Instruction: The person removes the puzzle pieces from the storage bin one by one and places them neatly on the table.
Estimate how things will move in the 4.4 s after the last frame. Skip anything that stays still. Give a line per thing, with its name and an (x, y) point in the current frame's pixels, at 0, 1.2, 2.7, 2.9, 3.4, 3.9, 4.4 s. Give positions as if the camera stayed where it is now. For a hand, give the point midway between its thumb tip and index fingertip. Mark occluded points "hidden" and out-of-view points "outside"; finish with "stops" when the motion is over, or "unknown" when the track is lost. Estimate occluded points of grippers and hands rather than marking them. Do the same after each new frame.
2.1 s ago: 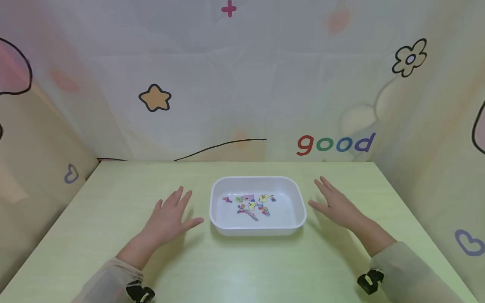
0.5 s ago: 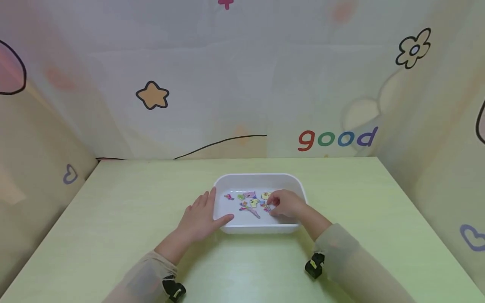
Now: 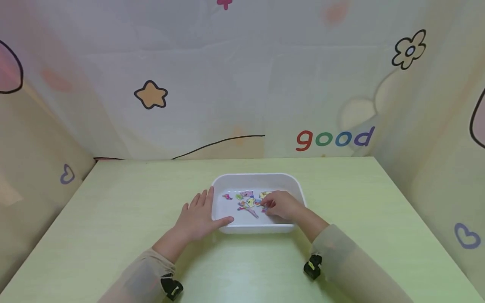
small pink and blue puzzle piece: (265, 210) (269, 194) (312, 194) (310, 197) stops
right hand: (264, 205) (270, 187) (312, 189) (310, 190) (307, 191) (303, 178) (269, 179)

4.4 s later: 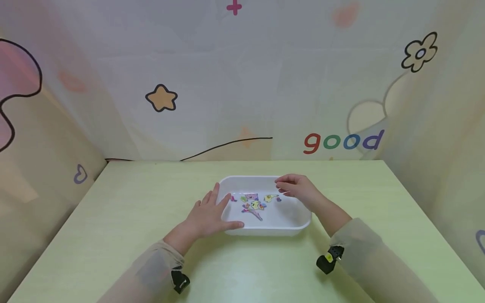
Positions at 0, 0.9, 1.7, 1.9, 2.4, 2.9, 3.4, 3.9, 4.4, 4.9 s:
long-tailed yellow bird puzzle piece: (269, 198) (264, 199) (260, 205) (258, 196) (255, 195) (252, 195) (254, 199) (278, 185) (295, 189) (309, 191)
right hand: (277, 181) (271, 193) (270, 203) (269, 202) (263, 200) (260, 200) (263, 196) (287, 185) (304, 188) (316, 189)

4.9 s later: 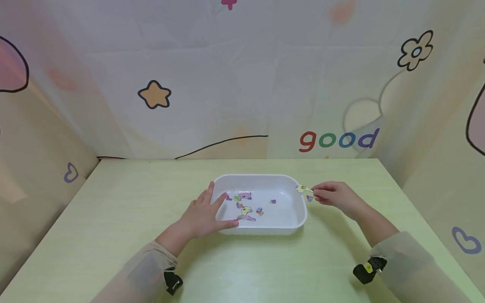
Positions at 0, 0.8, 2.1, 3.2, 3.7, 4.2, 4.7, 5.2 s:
long-tailed yellow bird puzzle piece: (304, 190) (323, 189) (328, 197) stops
right hand: (311, 188) (329, 189) (333, 197) (316, 182) (282, 183) (254, 190) (251, 204) (249, 208)

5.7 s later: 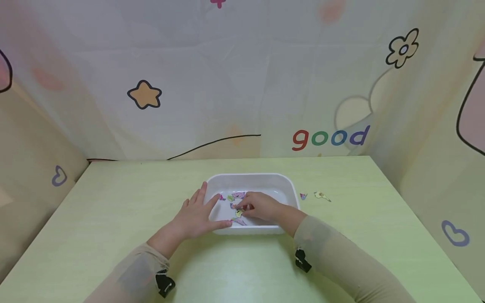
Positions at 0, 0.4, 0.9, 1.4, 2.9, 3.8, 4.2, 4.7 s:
plump yellow bird puzzle piece: (239, 213) (240, 214) (241, 207) (256, 193) (313, 189) (332, 194) stops
right hand: (242, 208) (242, 209) (245, 203) (260, 189) (314, 185) (332, 190) (334, 192) (334, 188)

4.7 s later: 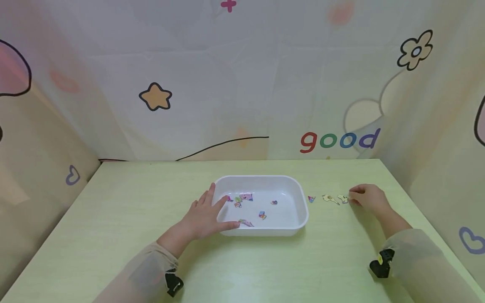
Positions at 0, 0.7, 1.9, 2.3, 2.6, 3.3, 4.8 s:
pink branch puzzle piece: (246, 222) (246, 222) (242, 222) (243, 222) (244, 223) (245, 224) (266, 197)
right hand: (343, 191) (289, 179) (247, 219) (250, 218) (250, 217) (249, 220) (270, 196)

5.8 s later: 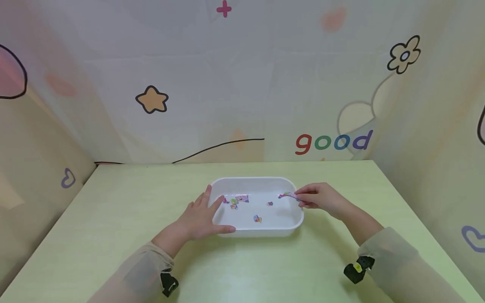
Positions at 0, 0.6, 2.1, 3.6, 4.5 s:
pink branch puzzle piece: (289, 194) (307, 196) (344, 196) (351, 196) (349, 197)
right hand: (295, 193) (311, 194) (345, 194) (352, 197) (349, 195)

